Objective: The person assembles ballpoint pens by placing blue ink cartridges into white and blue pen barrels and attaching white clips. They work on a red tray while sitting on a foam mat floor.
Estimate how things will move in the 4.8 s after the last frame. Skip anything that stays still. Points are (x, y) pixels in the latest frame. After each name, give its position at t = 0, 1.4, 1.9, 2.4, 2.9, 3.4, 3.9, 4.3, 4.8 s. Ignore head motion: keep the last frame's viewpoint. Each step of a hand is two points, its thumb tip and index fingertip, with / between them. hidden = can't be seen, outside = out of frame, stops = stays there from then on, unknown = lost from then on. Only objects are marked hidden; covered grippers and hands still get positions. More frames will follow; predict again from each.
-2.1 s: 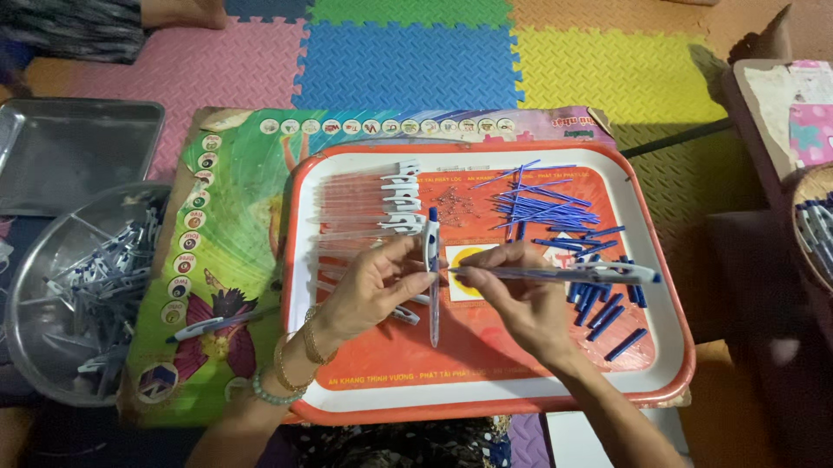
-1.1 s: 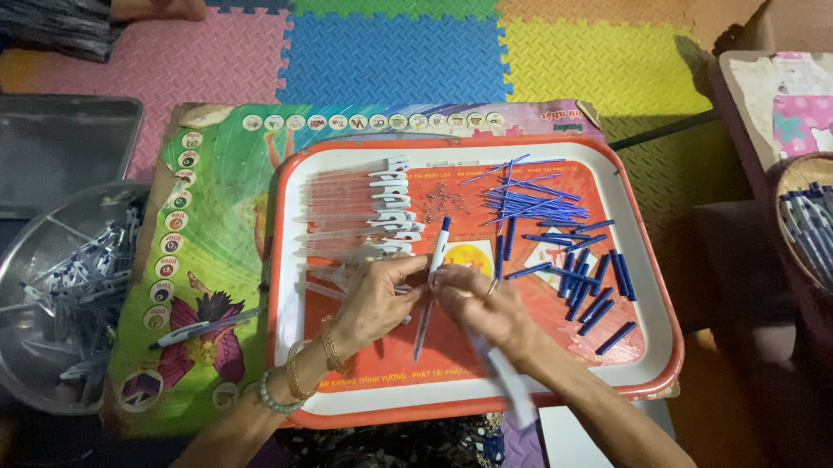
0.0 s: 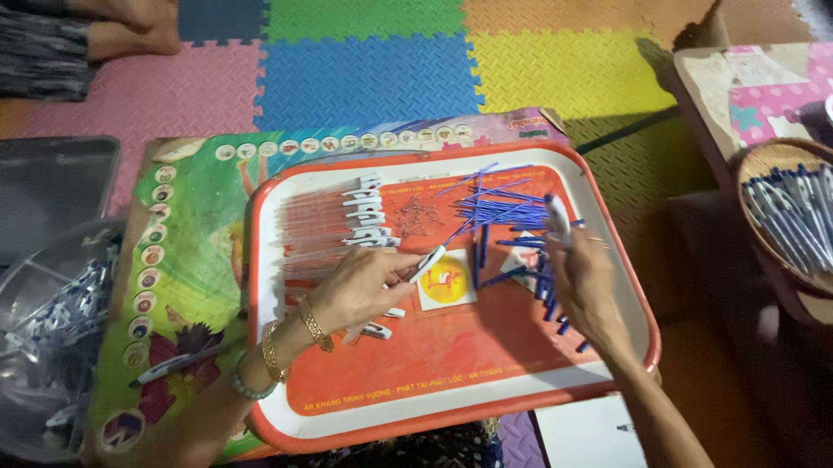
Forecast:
white and blue ballpoint pen: (564, 234) (531, 175) (360, 325) (419, 240) (390, 230) (479, 226) (472, 279) (472, 290) (514, 262)
clear pen with white clip: (186, 360) (186, 360) (201, 354) (148, 336) (353, 329) (367, 308) (374, 305) (379, 303) (383, 305)
left hand: (412, 289)/(428, 261) (345, 304)/(361, 291) (217, 362)/(210, 325) (179, 344)/(177, 321) (360, 336)/(369, 337) (384, 311)/(390, 292) (393, 309)/(398, 288) stops
right hand: (545, 244)/(542, 234) (517, 198)/(524, 223) (380, 349)/(370, 302) (403, 271)/(405, 289) (380, 260)/(369, 294) (440, 254)/(420, 269) (394, 295)/(402, 286) (388, 294)/(396, 290) (441, 256)/(418, 254)

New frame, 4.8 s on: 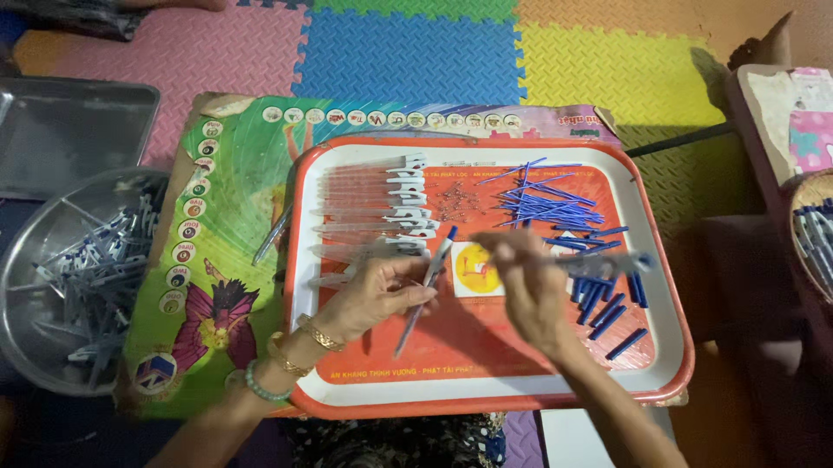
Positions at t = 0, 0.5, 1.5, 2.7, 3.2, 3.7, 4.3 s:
white and blue ballpoint pen: (573, 263) (589, 182) (543, 193) (590, 208) (596, 209) (618, 241) (539, 242)
clear pen with white clip: (426, 289) (428, 317) (430, 189) (379, 329) stops
clear pen with white clip: (273, 234) (273, 234) (273, 234) hidden (282, 220) (296, 232) (426, 260)
left hand: (436, 296)/(443, 277) (436, 321)/(448, 301) (438, 198)/(438, 200) (287, 252)/(287, 203) (276, 245)/(282, 229) (303, 256)/(309, 235) (427, 274)/(443, 258)
right hand: (496, 247)/(471, 242) (560, 212)/(546, 231) (527, 219)/(521, 226) (587, 230)/(589, 227) (593, 230)/(592, 233) (555, 232)/(539, 244) (466, 242)/(469, 237)

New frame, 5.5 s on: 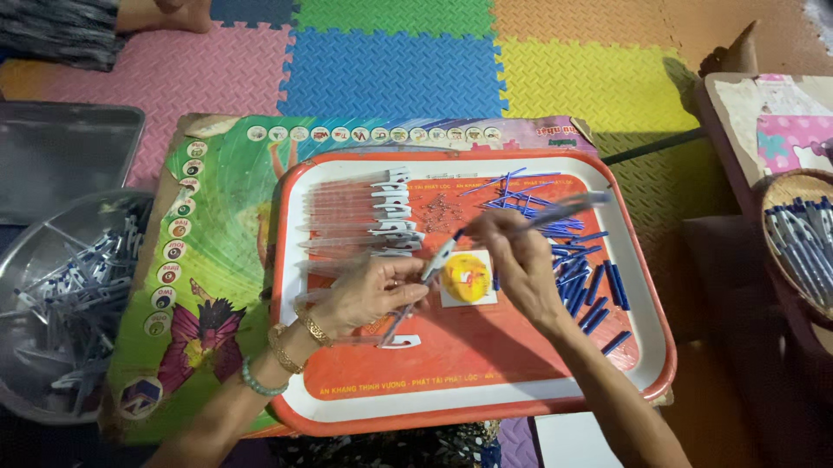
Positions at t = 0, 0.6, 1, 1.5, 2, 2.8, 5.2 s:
white and blue ballpoint pen: (544, 218) (600, 183) (532, 217) (515, 205) (519, 226) (565, 208) hidden
clear pen with white clip: (418, 289) (407, 308) (413, 251) (397, 206) hidden hidden hidden
left hand: (430, 292)/(440, 278) (418, 305)/(431, 282) (425, 260)/(434, 253) (411, 212)/(415, 214) (363, 284)/(366, 278) (440, 262)/(445, 259) (161, 336)/(153, 338)
right hand: (477, 235)/(463, 224) (569, 202)/(557, 222) (519, 239)/(505, 235) (499, 236)/(495, 239) (518, 238)/(524, 235) (555, 233)/(558, 228) unknown

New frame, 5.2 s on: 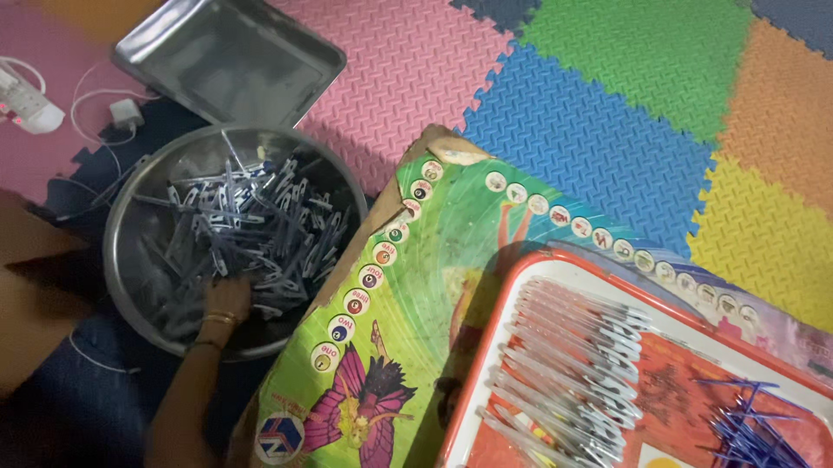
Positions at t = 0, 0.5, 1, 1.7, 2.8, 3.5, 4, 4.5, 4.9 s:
bunch of white and blue pens: hidden (211, 275) (241, 389) (453, 397) stops
clear pen with white clip: hidden hidden hidden (399, 306) (401, 350) stops
left hand: (256, 288)/(248, 284) (212, 294)/(197, 303) (293, 352)/(277, 347) (411, 329)/(392, 320) outside outside outside outside outside

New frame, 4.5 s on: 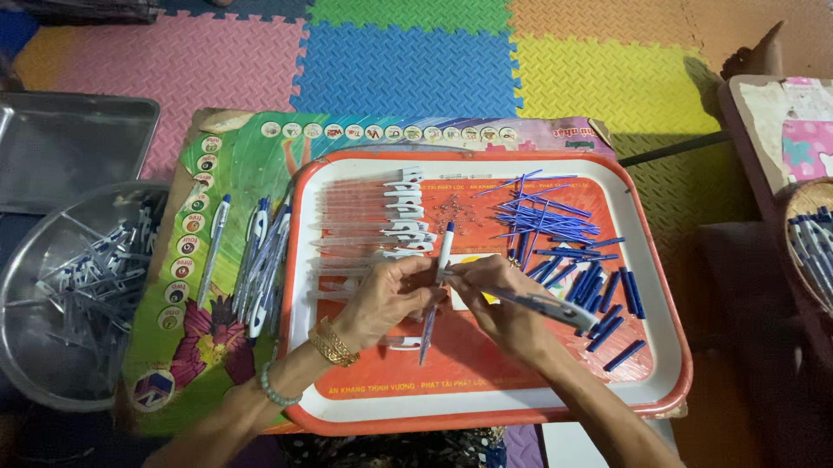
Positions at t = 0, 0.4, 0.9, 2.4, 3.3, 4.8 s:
white and blue ballpoint pen: (531, 302) (536, 293) (554, 252) (520, 231) (580, 224) (618, 200)
clear pen with white clip: (436, 291) (438, 290) (441, 300) (446, 249) (381, 256) hidden
left hand: (445, 295)/(449, 273) (451, 296)/(453, 277) (451, 304)/(465, 281) (464, 255)/(466, 262) (373, 258)/(374, 260) (368, 340)/(367, 304)
right hand: (455, 280)/(465, 285) (458, 281)/(468, 282) (504, 253)/(487, 247) (500, 249)/(474, 250) (556, 250)/(549, 246) (596, 214)/(586, 208)

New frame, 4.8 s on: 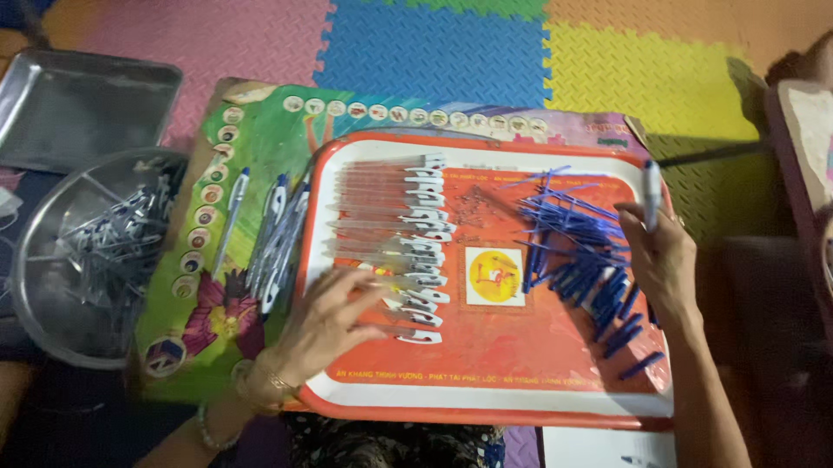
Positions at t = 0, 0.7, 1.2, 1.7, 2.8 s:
white and blue ballpoint pen: (651, 205) (669, 212) (588, 257) (540, 247) (549, 213)
clear pen with white clip: (230, 221) (224, 218) (366, 244) (426, 273) (448, 291)
left hand: (378, 326)/(381, 290) (234, 220)/(219, 207) (371, 240)/(377, 231) (436, 270)/(451, 254) (459, 289)/(470, 281)
right hand: (626, 218)/(615, 211) (640, 221)/(603, 241) (499, 265)/(501, 262) (457, 249)/(466, 245) (506, 230)/(492, 218)

